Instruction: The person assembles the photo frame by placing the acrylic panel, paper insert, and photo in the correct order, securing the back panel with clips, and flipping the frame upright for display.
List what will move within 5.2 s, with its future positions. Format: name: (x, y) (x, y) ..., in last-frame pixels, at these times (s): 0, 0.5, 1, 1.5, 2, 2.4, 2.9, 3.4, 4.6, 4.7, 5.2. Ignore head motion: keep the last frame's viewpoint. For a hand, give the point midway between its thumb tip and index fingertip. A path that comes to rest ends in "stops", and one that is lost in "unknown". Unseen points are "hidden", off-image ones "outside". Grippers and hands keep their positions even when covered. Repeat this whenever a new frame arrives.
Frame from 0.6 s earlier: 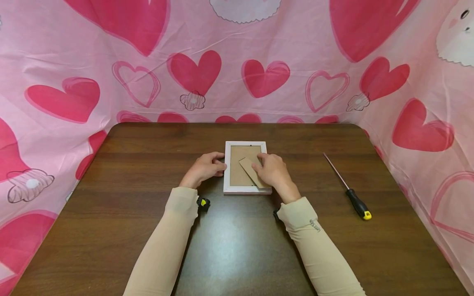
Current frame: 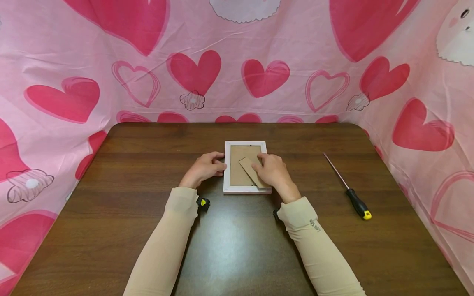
black and yellow screwdriver: (347, 188) (347, 188) (347, 188) (347, 188) (347, 188) (347, 188) (348, 188) (343, 181) (295, 154) (292, 155) (288, 156)
left hand: (225, 162) (225, 162) (225, 162) (225, 161) (225, 161) (225, 162) (225, 162) (226, 162) (235, 164) (235, 165) (236, 169)
right hand: (255, 159) (255, 159) (255, 160) (255, 160) (268, 153) (329, 167) (353, 193) (345, 184) (298, 158) (297, 158) (293, 160)

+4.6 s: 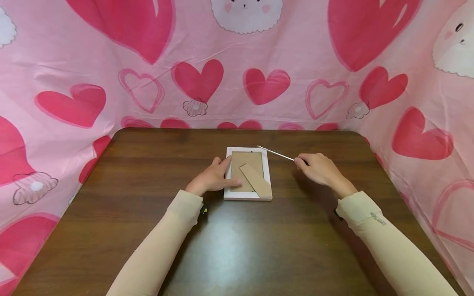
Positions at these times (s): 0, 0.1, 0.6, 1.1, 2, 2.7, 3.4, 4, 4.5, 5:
black and yellow screwdriver: (295, 160) (292, 161) (289, 162) (286, 161) (285, 146) (276, 142) (265, 146) (276, 155) (277, 155) (276, 164)
right hand: (298, 164) (297, 164) (293, 166) (292, 166) (289, 148) (284, 142) (282, 142) (288, 162) (279, 162) (285, 180)

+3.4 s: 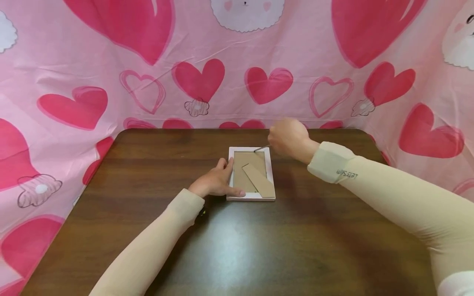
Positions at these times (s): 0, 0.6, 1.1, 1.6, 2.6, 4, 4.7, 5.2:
black and yellow screwdriver: (267, 146) (278, 155) (280, 155) (280, 164) (272, 175) (279, 173) (270, 174) (259, 163)
right hand: (285, 142) (291, 162) (282, 162) (288, 180) (284, 186) (286, 185) (278, 178) (273, 165)

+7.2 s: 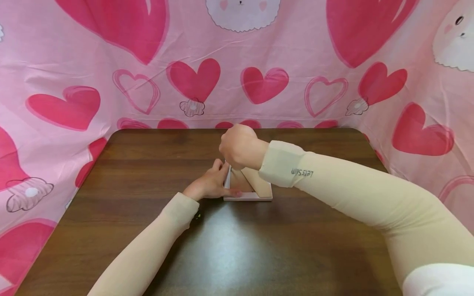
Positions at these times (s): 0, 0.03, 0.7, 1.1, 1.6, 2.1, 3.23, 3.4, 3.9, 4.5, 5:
black and yellow screwdriver: (226, 163) (226, 163) (256, 170) (259, 176) (256, 184) (257, 186) (258, 186) (259, 185) (268, 179) (295, 179) (297, 184)
right hand: (235, 159) (235, 160) (268, 176) (270, 182) (264, 188) (263, 190) (265, 189) (264, 189) (269, 183) (299, 184) (308, 187)

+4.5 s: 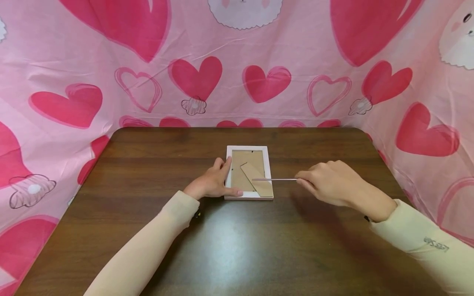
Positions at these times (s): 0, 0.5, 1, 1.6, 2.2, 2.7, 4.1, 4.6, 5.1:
black and yellow screwdriver: (296, 179) (298, 184) (298, 185) (296, 182) (296, 183) (294, 182) (288, 179) (283, 179) (279, 178)
right hand: (300, 184) (309, 188) (308, 189) (306, 185) (305, 184) (310, 183) (294, 184) (293, 181) (290, 177)

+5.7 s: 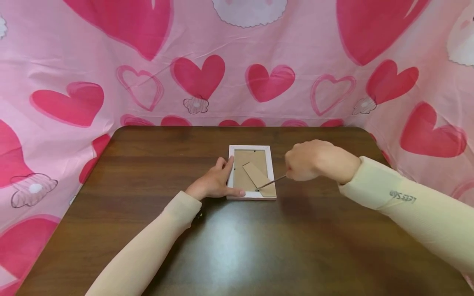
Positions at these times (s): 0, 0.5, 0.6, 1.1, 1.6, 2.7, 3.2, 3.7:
black and yellow screwdriver: (286, 175) (309, 163) (309, 163) (307, 165) (309, 166) (305, 166) stops
right hand: (294, 176) (317, 166) (316, 168) stops

